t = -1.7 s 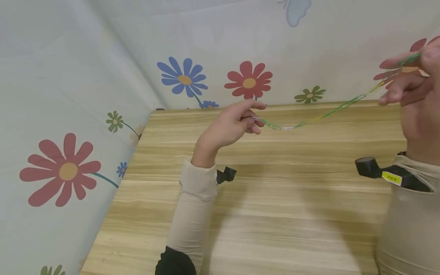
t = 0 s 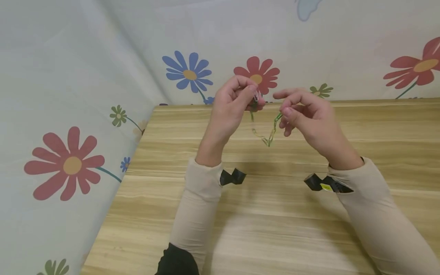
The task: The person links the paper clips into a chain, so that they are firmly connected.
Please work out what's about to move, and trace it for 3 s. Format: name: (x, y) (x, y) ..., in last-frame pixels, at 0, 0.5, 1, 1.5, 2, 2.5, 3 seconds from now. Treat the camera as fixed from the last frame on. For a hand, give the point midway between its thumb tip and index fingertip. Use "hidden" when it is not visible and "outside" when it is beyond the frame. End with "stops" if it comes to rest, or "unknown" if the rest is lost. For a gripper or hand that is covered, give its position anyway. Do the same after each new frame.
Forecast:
colorful paper clip chain: (266, 141) (272, 145) (275, 144) (280, 147) (283, 145) (278, 126) hidden
left hand: (252, 90) (269, 100) (277, 96) (283, 98) (280, 93) (264, 89) unknown
right hand: (275, 113) (281, 102) (287, 109) (289, 110) (287, 109) (288, 112) unknown

